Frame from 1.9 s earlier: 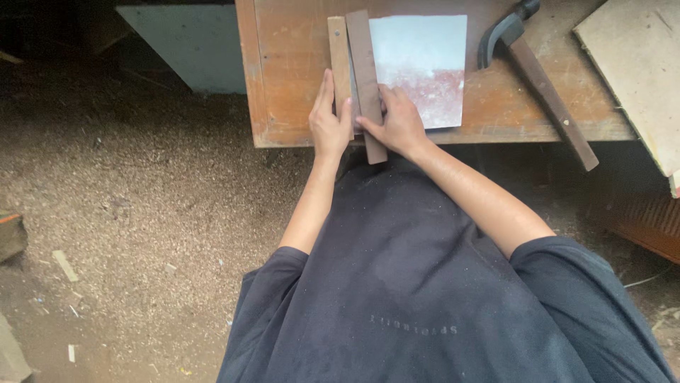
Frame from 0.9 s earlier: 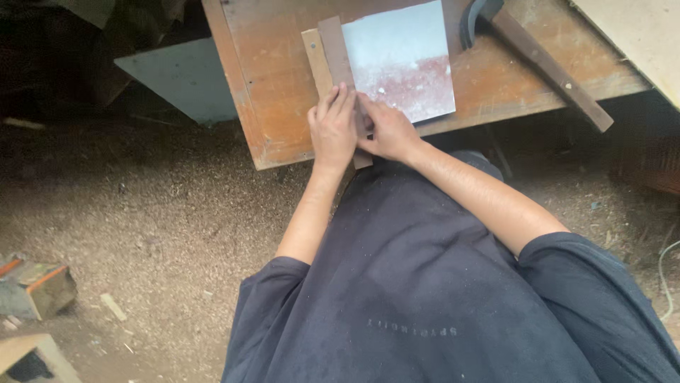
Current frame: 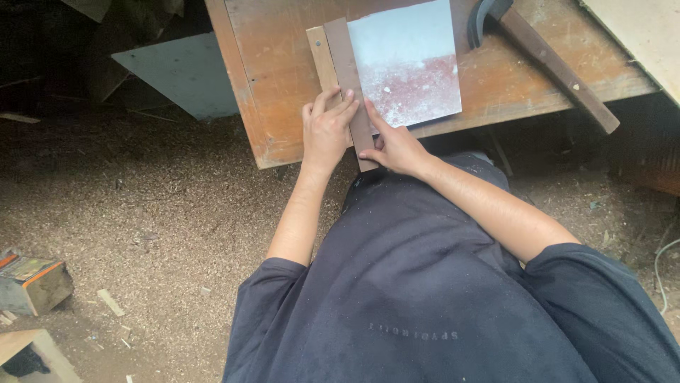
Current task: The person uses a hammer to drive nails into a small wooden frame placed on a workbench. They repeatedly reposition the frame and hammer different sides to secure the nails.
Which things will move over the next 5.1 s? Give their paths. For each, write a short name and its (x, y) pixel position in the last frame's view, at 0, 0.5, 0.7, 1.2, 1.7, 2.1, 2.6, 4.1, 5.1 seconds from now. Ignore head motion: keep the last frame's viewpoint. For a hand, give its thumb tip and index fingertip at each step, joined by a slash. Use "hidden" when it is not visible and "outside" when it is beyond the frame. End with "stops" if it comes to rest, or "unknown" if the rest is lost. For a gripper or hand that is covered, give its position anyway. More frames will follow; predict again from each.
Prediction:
dark brown wooden strip: (351, 90) (350, 85) (352, 80) (386, 86) (377, 86) (373, 82) (374, 79) (375, 62) outside
left hand: (347, 116)/(356, 100) (354, 112)/(360, 92) (362, 113)/(367, 91) (405, 93)/(405, 55) (403, 64)/(392, 25) (398, 61)/(388, 20) (401, 58)/(391, 15) (421, 47)/(410, 9) (564, 80)/(592, 63)
right hand: (362, 157)/(369, 95) (365, 151)/(372, 89) (374, 144)/(384, 79) (402, 143)/(414, 92) (433, 136)/(425, 106) (441, 129)/(431, 111) (421, 121)/(414, 83) (437, 95)/(447, 51) (580, 91)/(592, 72)

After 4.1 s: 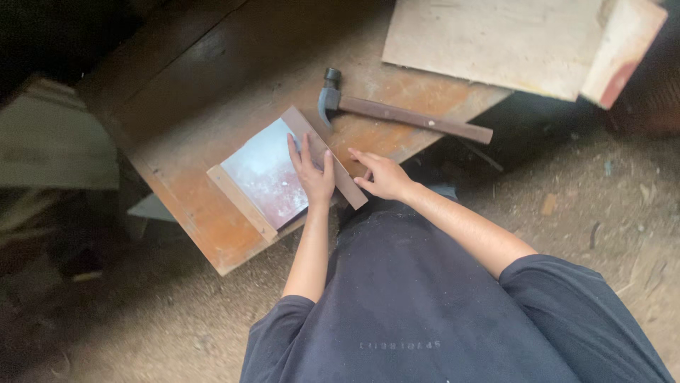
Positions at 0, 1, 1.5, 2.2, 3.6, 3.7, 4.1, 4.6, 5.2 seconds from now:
dark brown wooden strip: (324, 155) (474, 37) stops
left hand: (328, 154)/(306, 135) (476, 117)/(493, 94) (570, 31)/(584, 10) outside outside outside (597, 14)/outside (559, 2)/outside (529, 35)/(532, 16)
right hand: (358, 182)/(350, 148) (490, 124)/(492, 106) (606, 15)/(613, 3) outside outside outside outside outside outside

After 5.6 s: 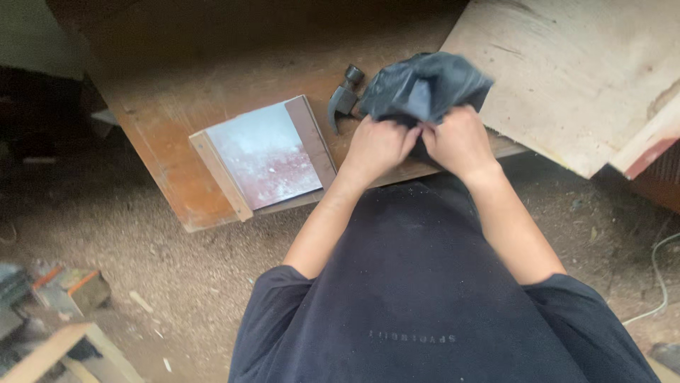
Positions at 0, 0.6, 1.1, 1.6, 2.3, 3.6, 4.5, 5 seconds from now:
claw hammer: (348, 101) (348, 101) (348, 101) (348, 101) (348, 101) (348, 101) (353, 151) (356, 142)
black plastic bag: (425, 94) (417, 90) (414, 90) (412, 93) (407, 84) (310, 59) stops
small metal nail: hidden hidden hidden hidden (398, 106) hidden (251, 132) (251, 131)
left hand: (406, 136)/(398, 140) (388, 92)/(390, 94) (391, 95)/(386, 90) (386, 102)/(382, 94) (390, 111)/(393, 99) (279, 152)/(274, 149) (254, 134)/(250, 129) (254, 131)/(251, 127)
right hand: (425, 125)/(425, 122) (417, 95)/(419, 84) (418, 93)/(414, 91) (419, 101)/(412, 96) (407, 102)/(412, 90) (348, 137)/(347, 110) (358, 182)/(355, 169) (364, 167)/(354, 154)

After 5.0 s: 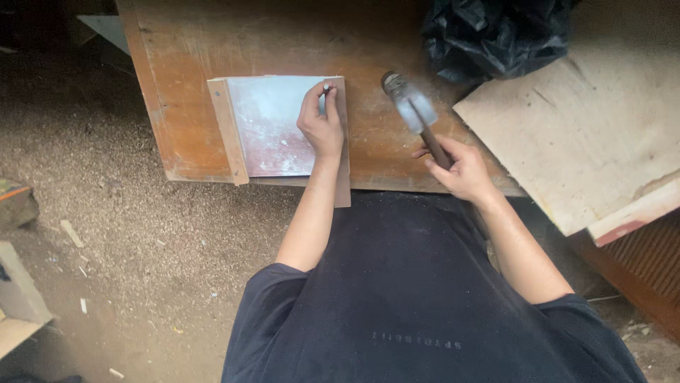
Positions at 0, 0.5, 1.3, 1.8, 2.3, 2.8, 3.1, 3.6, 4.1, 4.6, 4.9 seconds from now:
dark brown wooden strip: (342, 140) (342, 140) (356, 123) (351, 128) (342, 142) (321, 164) (297, 161) stops
claw hammer: (427, 136) (407, 119) (428, 106) (413, 103) (405, 106) (425, 104) (433, 97) (450, 100) (432, 100) (428, 103) (425, 102)
small metal nail: (326, 89) (319, 88) (340, 83) (342, 75) (345, 76) (348, 77) (359, 64) (376, 42) (322, 81) stops
left hand: (330, 90)/(328, 85) (323, 86)/(320, 82) (338, 83)/(337, 78) (344, 81)/(341, 75) (345, 82)/(343, 74) (348, 80)/(337, 70) (346, 85)/(332, 70) (367, 50)/(362, 47) (316, 77)/(311, 72) stops
right hand: (429, 163)/(422, 148) (409, 143)/(399, 128) (424, 134)/(422, 118) (412, 135)/(412, 112) (405, 135)/(404, 112) (420, 132)/(421, 108) (428, 128)/(430, 105) (437, 127)/(445, 104) (420, 130)/(430, 113) (413, 136)/(427, 109) (412, 137)/(426, 113)

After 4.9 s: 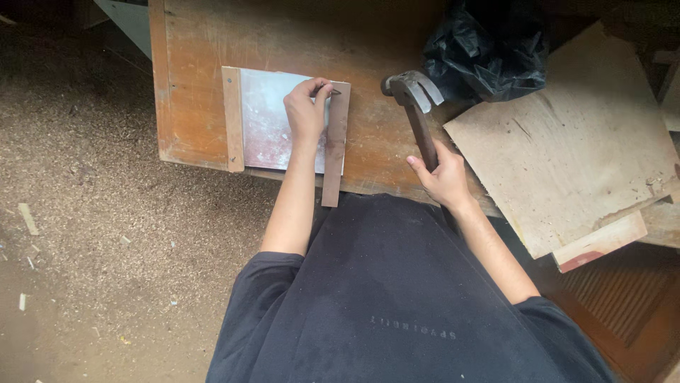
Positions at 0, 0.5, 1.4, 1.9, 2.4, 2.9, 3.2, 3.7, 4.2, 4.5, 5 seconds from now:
dark brown wooden strip: (336, 145) (336, 145) (336, 145) (336, 145) (330, 155) (337, 156) (340, 155) (326, 157) stops
claw hammer: (422, 133) (418, 133) (422, 133) (423, 132) (414, 130) (412, 125) (409, 133) (403, 140) (400, 135) (393, 133) (372, 126)
left hand: (328, 85)/(325, 83) (342, 88)/(344, 79) (344, 84)/(339, 76) (346, 86)/(343, 81) (353, 94)/(355, 85) (346, 96)/(349, 86) (339, 94)/(344, 86) (338, 91)/(339, 86) (331, 90)/(333, 81) (330, 90)/(330, 82) (326, 90)/(327, 75)
right hand: (410, 159)/(424, 141) (408, 161)/(421, 145) (411, 161)/(426, 139) (410, 161)/(424, 139) (412, 151)/(417, 138) (413, 149)/(418, 134) (407, 152)/(414, 161) (398, 158)/(401, 164) (396, 155)/(400, 153) (391, 153)/(397, 147) (374, 146)/(380, 133)

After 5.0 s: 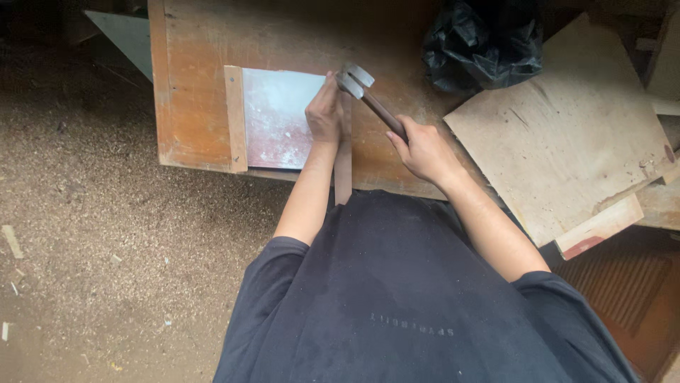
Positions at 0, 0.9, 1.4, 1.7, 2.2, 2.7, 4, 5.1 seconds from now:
dark brown wooden strip: (345, 144) (344, 144) (344, 145) (344, 145) (344, 146) (348, 145) (349, 145) (362, 144)
claw hammer: (386, 117) (393, 110) (391, 115) (399, 114) (391, 121) (422, 122) (421, 129) (434, 123)
left hand: (336, 87)/(336, 73) (340, 88)/(339, 79) (341, 85)/(340, 84) (342, 86)/(342, 82) (339, 89)/(342, 82) (357, 118)/(340, 86) (355, 113)/(340, 86) (365, 107)/(345, 85)
right hand: (388, 136)/(394, 124) (393, 131)/(401, 116) (391, 130)/(398, 121) (398, 132)/(403, 117) (392, 137)/(399, 130) (419, 140)/(424, 146) (418, 143)/(424, 149) (432, 137)/(441, 142)

